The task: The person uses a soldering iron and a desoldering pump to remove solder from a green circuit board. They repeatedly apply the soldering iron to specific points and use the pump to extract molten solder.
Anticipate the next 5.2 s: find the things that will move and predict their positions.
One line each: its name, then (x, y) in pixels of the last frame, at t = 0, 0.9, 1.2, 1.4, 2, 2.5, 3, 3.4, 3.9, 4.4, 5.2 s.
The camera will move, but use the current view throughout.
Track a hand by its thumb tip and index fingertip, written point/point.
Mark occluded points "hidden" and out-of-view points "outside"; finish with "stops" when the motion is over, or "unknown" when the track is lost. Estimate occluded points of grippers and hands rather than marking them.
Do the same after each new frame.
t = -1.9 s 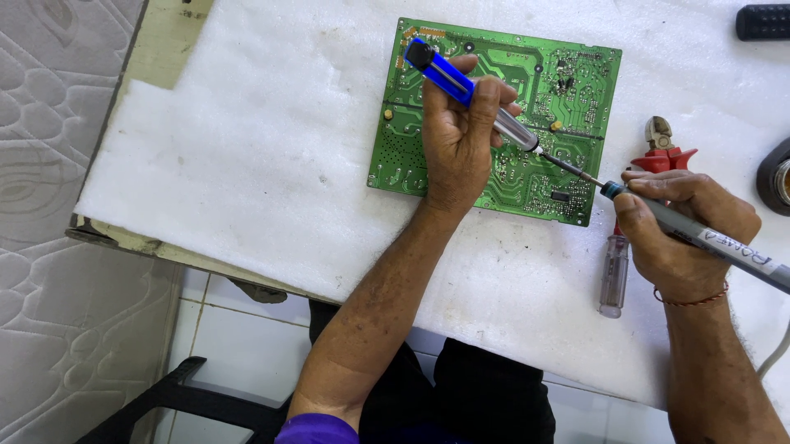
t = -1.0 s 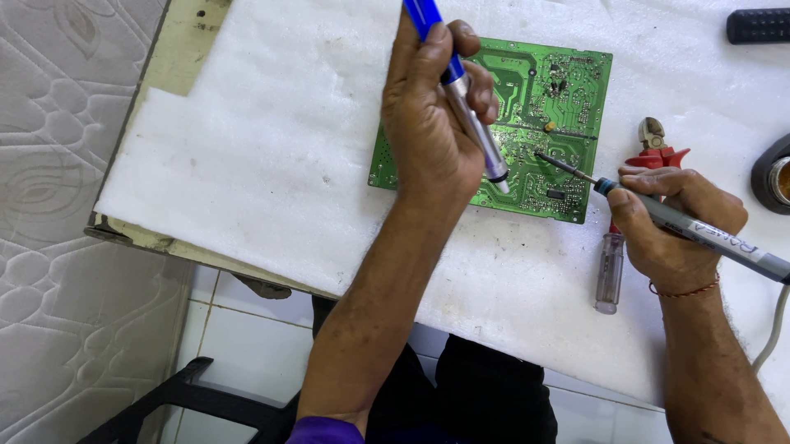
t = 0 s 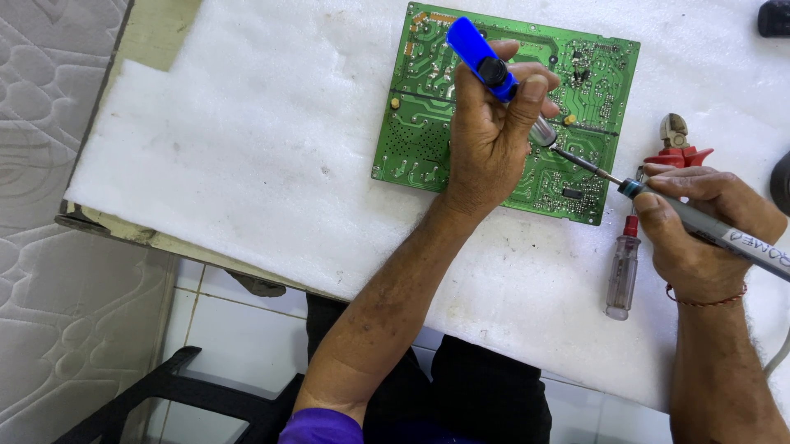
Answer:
blue and silver desoldering pump: (505, 86) (479, 84) (475, 84) (484, 89) (471, 85) (482, 89) (482, 87) (483, 87) (488, 69) (524, 41) (486, 76)
gray soldering iron: (691, 218) (728, 217) (691, 222) (686, 221) (690, 226) (683, 231) (684, 231) (694, 218) (693, 224) (695, 216) (700, 214)
left hand: (533, 86)/(519, 56) (479, 70)/(476, 45) (471, 72)/(473, 48) (495, 80)/(491, 54) (471, 69)/(469, 49) (489, 75)/(485, 54) (491, 76)/(486, 53) (490, 76)/(486, 56) (486, 47)/(492, 28) (532, 11)/(540, 4) outside/(511, 64)
right hand: (643, 189)/(670, 191) (700, 194)/(722, 194) (646, 189)/(669, 193) (642, 189)/(666, 189) (636, 195)/(661, 192) (628, 196)/(654, 198) (630, 196)/(653, 197) (644, 186)/(662, 186) (637, 186)/(659, 188) (652, 182)/(659, 182) (655, 178)/(660, 182)

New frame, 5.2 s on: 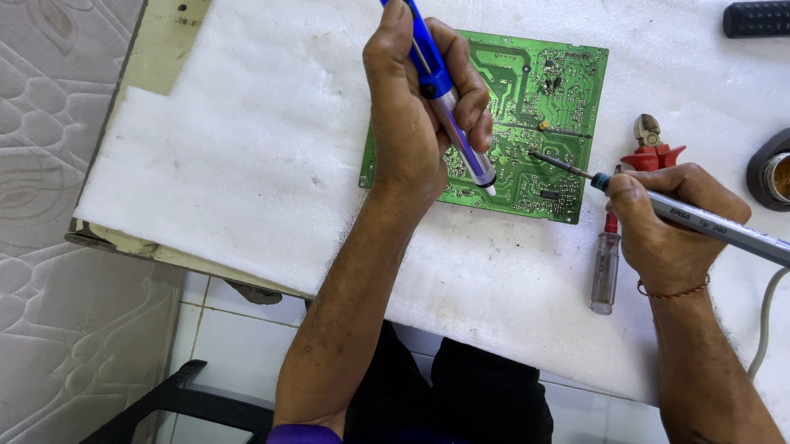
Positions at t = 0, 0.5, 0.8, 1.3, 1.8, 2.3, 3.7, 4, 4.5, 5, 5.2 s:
blue and silver desoldering pump: (438, 89) (445, 87) (454, 86) (471, 94) (479, 98) (480, 96) (456, 102) stops
gray soldering iron: (668, 208) (669, 209) (662, 212) (671, 204) (670, 204) (671, 204) (657, 216) (658, 217) (650, 230) (650, 227) (657, 221)
left hand: (392, 15)/(463, 77) (454, 65)/(454, 57) (468, 77)/(460, 58) (496, 96)/(480, 63) (504, 101)/(490, 69) (506, 99)/(492, 66) (468, 94)/(460, 69) stops
right hand: (624, 176)/(629, 179) (623, 177)/(629, 177) (613, 181)/(633, 183) (621, 172)/(639, 174) (618, 171)/(635, 172) (620, 171)/(636, 176) (610, 184)/(632, 186) (612, 185)/(635, 187) (599, 196)/(624, 199) (593, 201)/(615, 196) (606, 190)/(629, 189)

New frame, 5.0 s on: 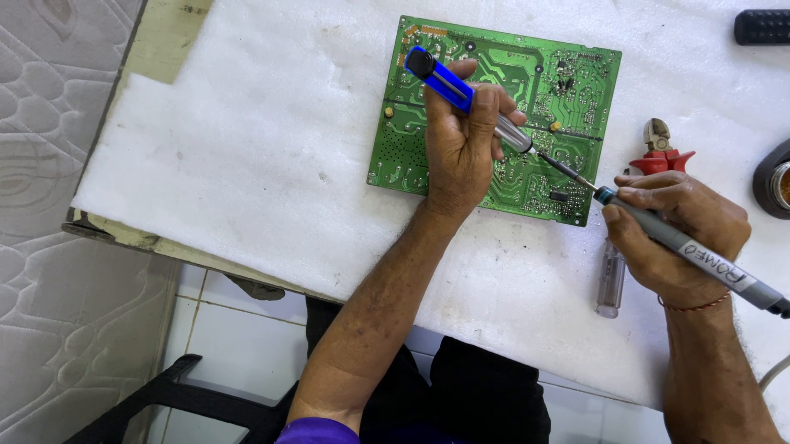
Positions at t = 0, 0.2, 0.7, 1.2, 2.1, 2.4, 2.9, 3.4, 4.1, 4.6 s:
blue and silver desoldering pump: (473, 102) (472, 102) (474, 101) (457, 85) (480, 70) (479, 82) (494, 90) (470, 87) (467, 93) (468, 94)
gray soldering iron: (663, 232) (669, 226) (678, 212) (683, 206) (677, 219) (676, 216) (698, 213) (691, 215) (667, 223) (670, 222)
left hand: (484, 95)/(477, 73) (483, 94)/(477, 71) (486, 95)/(480, 72) (454, 63)/(469, 50) (484, 39)/(495, 37) (499, 77)/(486, 61) (522, 97)/(501, 66) (481, 84)/(477, 65) (489, 94)/(474, 69) (490, 93)/(475, 69)
right hand: (605, 204)/(627, 200) (618, 194)/(641, 193) (626, 179)/(645, 179) (636, 168)/(646, 178) (624, 191)/(649, 189) (625, 190)/(649, 185) (656, 184)/(681, 188) (650, 183)/(665, 188) (618, 192)/(644, 193) (625, 192)/(647, 190)

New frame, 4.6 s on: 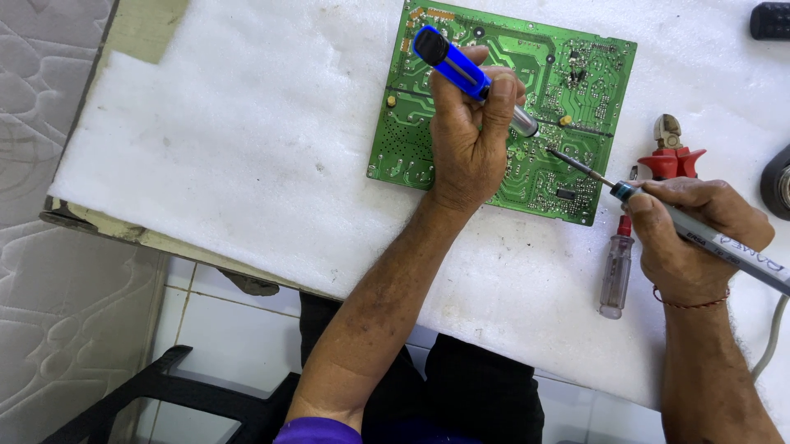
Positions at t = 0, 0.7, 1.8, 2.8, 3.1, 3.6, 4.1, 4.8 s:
gray soldering iron: (681, 224) (633, 255) (607, 281) (615, 276) (614, 275) (619, 275) (621, 275) (709, 230)
right hand: (637, 192)/(659, 191) (591, 213)/(610, 213) (573, 230)/(587, 234) (580, 229)/(593, 231) (579, 231)/(592, 231) (580, 231)/(599, 231) (586, 228)/(599, 227) (671, 194)/(681, 194)

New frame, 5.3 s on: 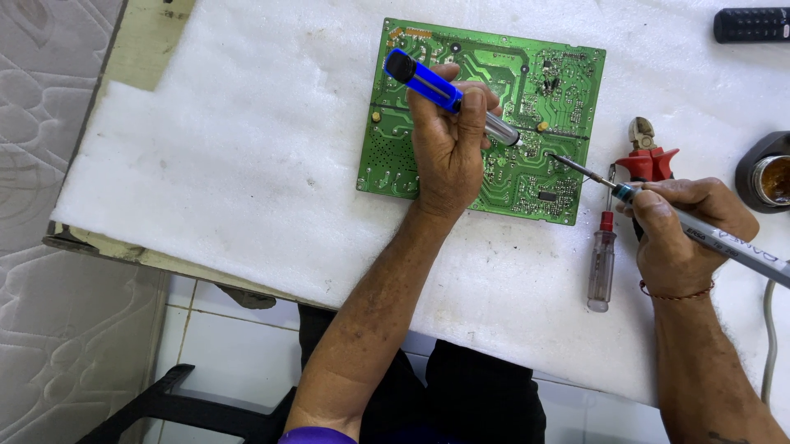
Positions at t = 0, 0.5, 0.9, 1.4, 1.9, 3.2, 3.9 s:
gray soldering iron: (685, 222) (697, 210) (678, 231) (665, 240) (698, 208) (697, 206) (691, 208)
right hand: (645, 192)/(652, 188) (653, 182)/(662, 196) (636, 196)/(651, 200) (626, 200)/(640, 209) (654, 179)/(661, 200) (654, 178)/(663, 199) (650, 178)/(655, 198)

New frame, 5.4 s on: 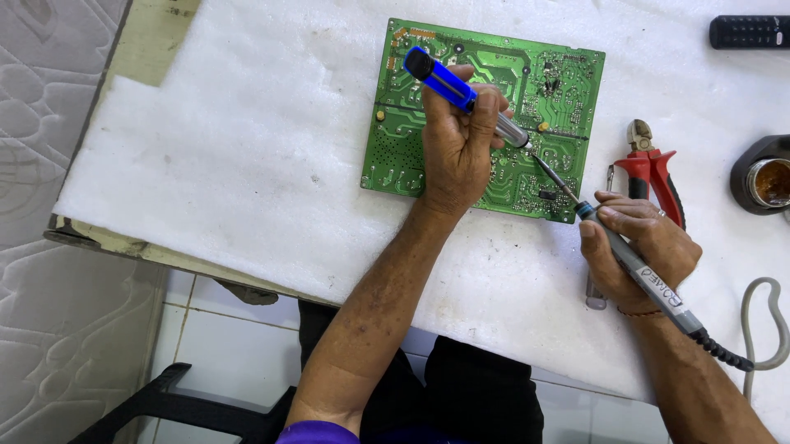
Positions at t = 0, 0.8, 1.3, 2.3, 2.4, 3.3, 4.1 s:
blue and silver desoldering pump: (469, 100) (467, 98) (467, 99) (463, 96) (466, 94) (468, 77) (486, 100)
gray soldering iron: (627, 258) (657, 233) (643, 247) (656, 235) (655, 235) (657, 232) (662, 232)
left hand: (488, 98)/(473, 75) (482, 97)/(471, 72) (476, 96)/(471, 73) (467, 89)/(465, 72) (471, 87)/(468, 67) (454, 45)/(491, 69) (508, 95)/(508, 89)
right hand: (584, 221)/(601, 222) (621, 198)/(629, 201) (606, 214)/(620, 214) (618, 201)/(628, 204) stops

